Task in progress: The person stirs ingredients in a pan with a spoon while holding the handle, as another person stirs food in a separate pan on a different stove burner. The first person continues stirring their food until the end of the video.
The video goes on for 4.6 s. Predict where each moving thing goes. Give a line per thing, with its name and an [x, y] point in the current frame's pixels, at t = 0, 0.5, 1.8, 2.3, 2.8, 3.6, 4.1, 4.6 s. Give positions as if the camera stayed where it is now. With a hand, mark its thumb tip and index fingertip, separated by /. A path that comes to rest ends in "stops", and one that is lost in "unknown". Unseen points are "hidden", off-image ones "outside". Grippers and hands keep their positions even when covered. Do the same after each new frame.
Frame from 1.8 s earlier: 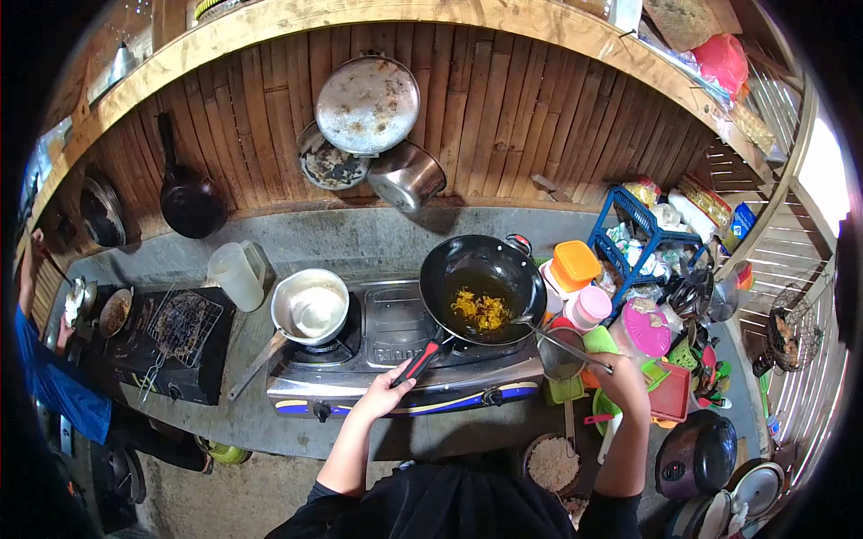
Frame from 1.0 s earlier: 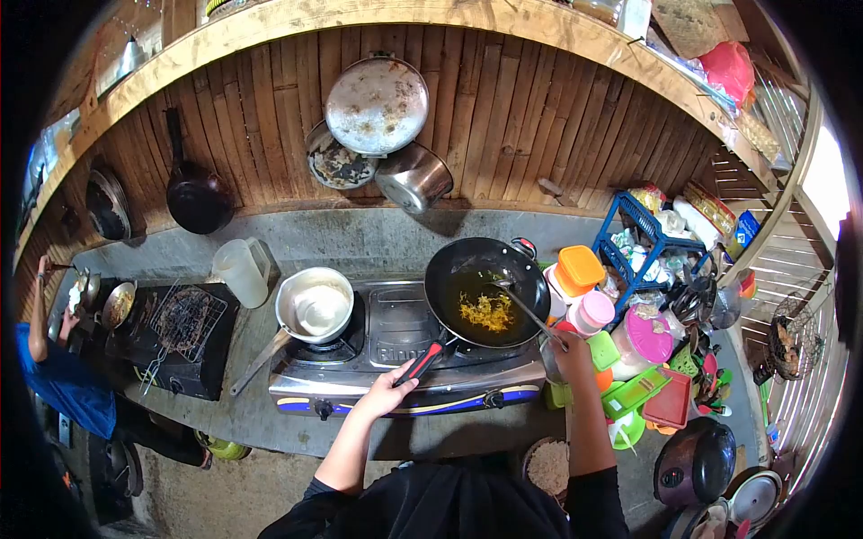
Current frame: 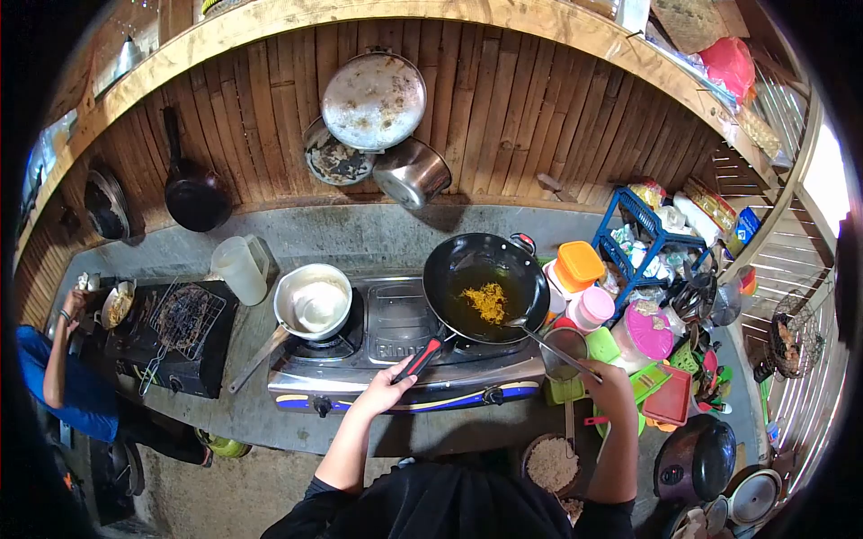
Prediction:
long metal cooking spoon: [549, 345] [516, 325] [541, 348] [547, 349] [518, 323] [521, 339] [533, 355] [522, 329]
right hand: [585, 376]/[585, 363] [544, 358]/[545, 345] [583, 376]/[582, 364] [593, 372]/[590, 362] [547, 358]/[548, 347] [551, 372]/[552, 361] [573, 388]/[573, 378] [549, 366]/[550, 356]

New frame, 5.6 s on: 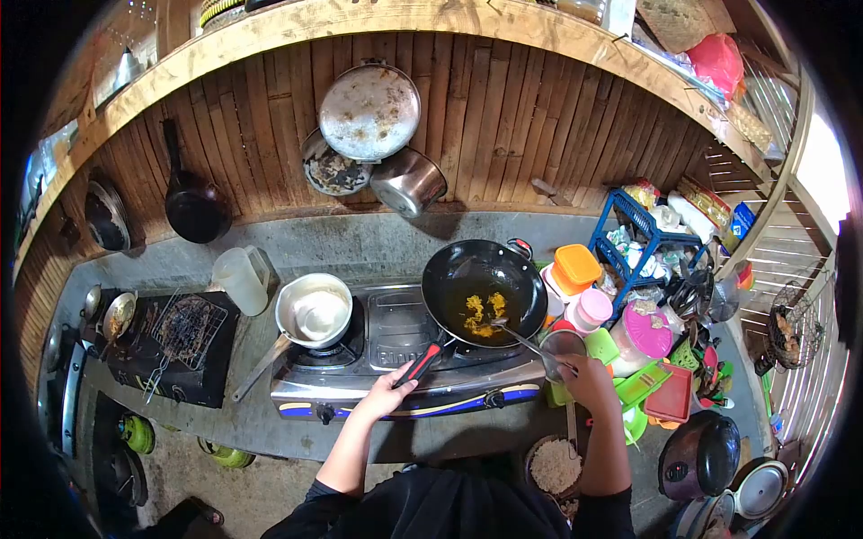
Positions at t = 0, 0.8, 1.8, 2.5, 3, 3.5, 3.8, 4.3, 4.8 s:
long metal cooking spoon: [527, 342] [526, 341] [539, 340] [531, 347] [515, 313] [528, 321] [539, 339] [553, 348] [516, 334]
right hand: [564, 372]/[562, 360] [559, 372]/[558, 362] [571, 366]/[569, 356] [568, 373]/[566, 363] [545, 344]/[544, 334] [562, 350]/[558, 340] [574, 363]/[572, 355] [594, 368]/[590, 359] [549, 360]/[545, 352]

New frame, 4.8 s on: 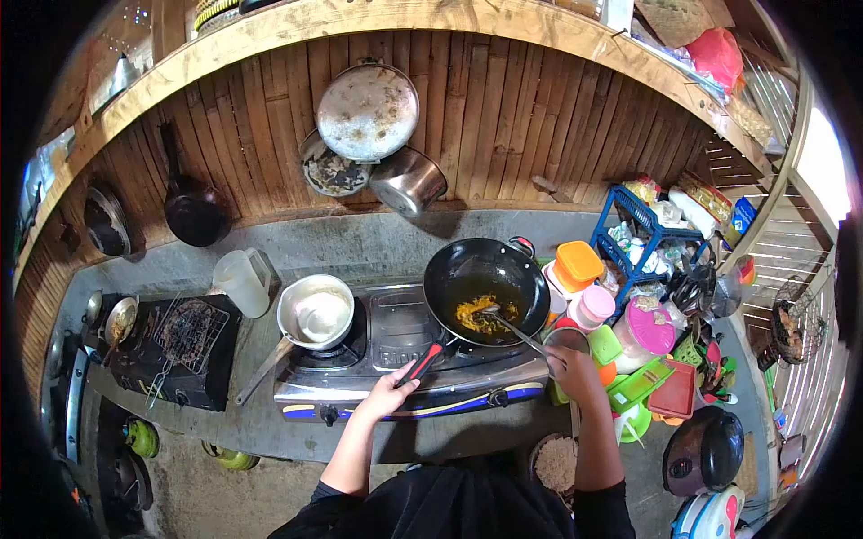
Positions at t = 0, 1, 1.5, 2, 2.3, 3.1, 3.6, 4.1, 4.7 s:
long metal cooking spoon: [519, 333] [525, 342] [548, 348] [519, 323] [509, 318] [553, 348] [523, 328] [523, 309] [538, 340]
right hand: [552, 359]/[549, 350] [560, 371]/[559, 360] [583, 374]/[583, 363] [549, 352]/[548, 339] [537, 347]/[538, 337] [590, 375]/[589, 363] [553, 361]/[555, 351] [546, 338]/[547, 327] [574, 369]/[572, 358]

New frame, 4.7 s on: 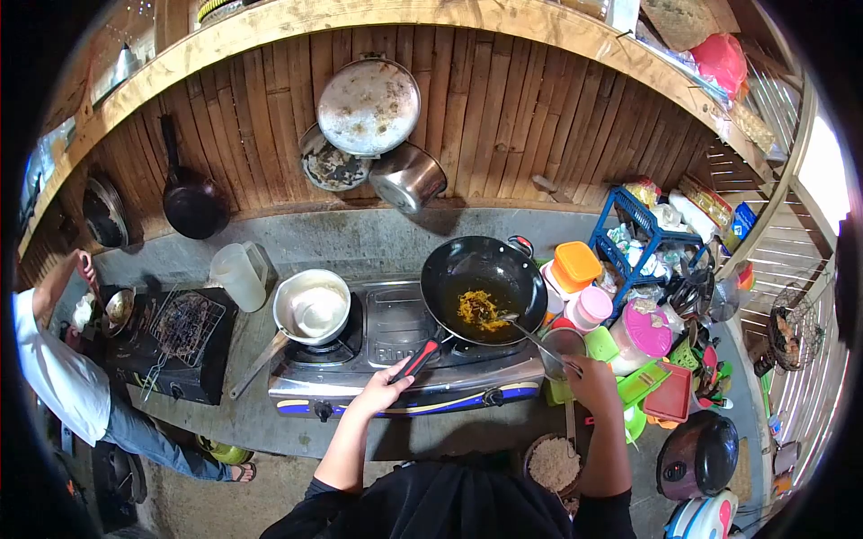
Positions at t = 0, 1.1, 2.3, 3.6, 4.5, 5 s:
long metal cooking spoon: [535, 340] [557, 345] [519, 322] [525, 328] [529, 337] [550, 352]
right hand: [570, 370]/[569, 359] [603, 369]/[598, 358] [546, 351]/[544, 341] [557, 362]/[555, 353] [569, 372]/[567, 362] [586, 378]/[585, 366]

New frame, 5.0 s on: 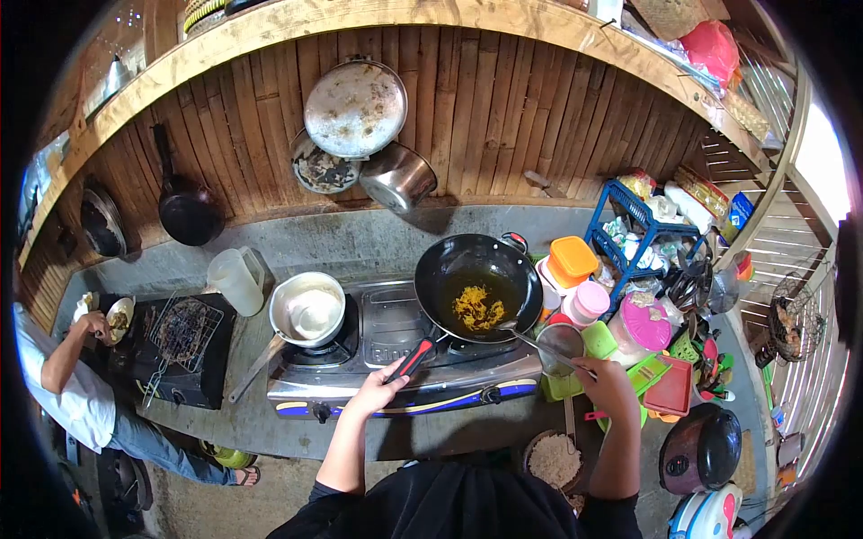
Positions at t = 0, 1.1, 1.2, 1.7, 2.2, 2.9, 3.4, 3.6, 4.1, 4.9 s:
long metal cooking spoon: [543, 349] [518, 324] [522, 329] [549, 344] [525, 328] [509, 325] [543, 346] [544, 348] [521, 323] [534, 333]
right hand: [581, 374]/[579, 362] [550, 351]/[546, 343] [558, 357]/[555, 346] [587, 370]/[585, 355] [558, 359]/[557, 347] [540, 352]/[539, 341] [580, 375]/[578, 364] [581, 376]/[579, 365] [553, 355]/[553, 342] [569, 365]/[567, 353]

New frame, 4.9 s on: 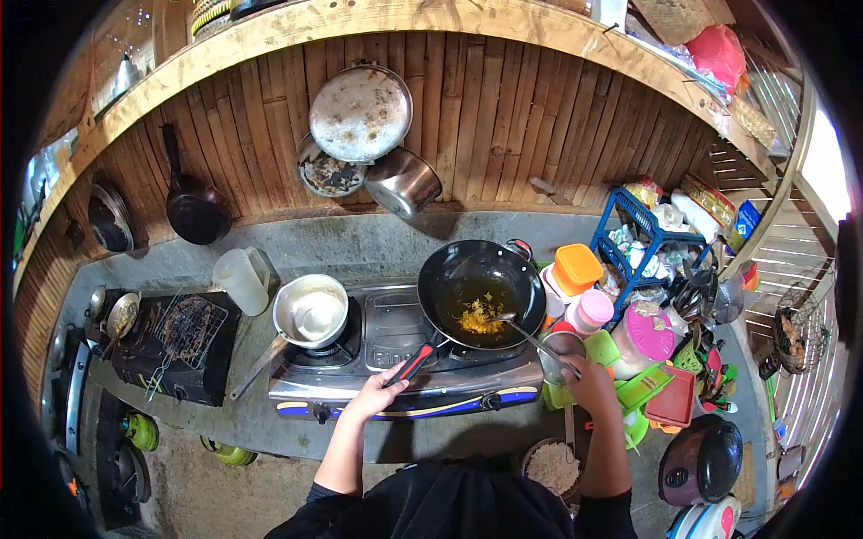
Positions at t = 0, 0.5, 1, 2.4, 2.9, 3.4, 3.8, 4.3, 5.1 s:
long metal cooking spoon: [534, 341] [546, 352] [508, 347] [510, 323] [523, 317] [547, 347] [551, 350] [539, 352] [524, 330]
right hand: [568, 374]/[567, 362] [583, 384]/[580, 371] [535, 385]/[532, 367] [536, 357]/[535, 344] [553, 347]/[549, 335] [583, 367]/[578, 359] [595, 369]/[590, 364] [589, 374]/[582, 362] [560, 359]/[555, 350]

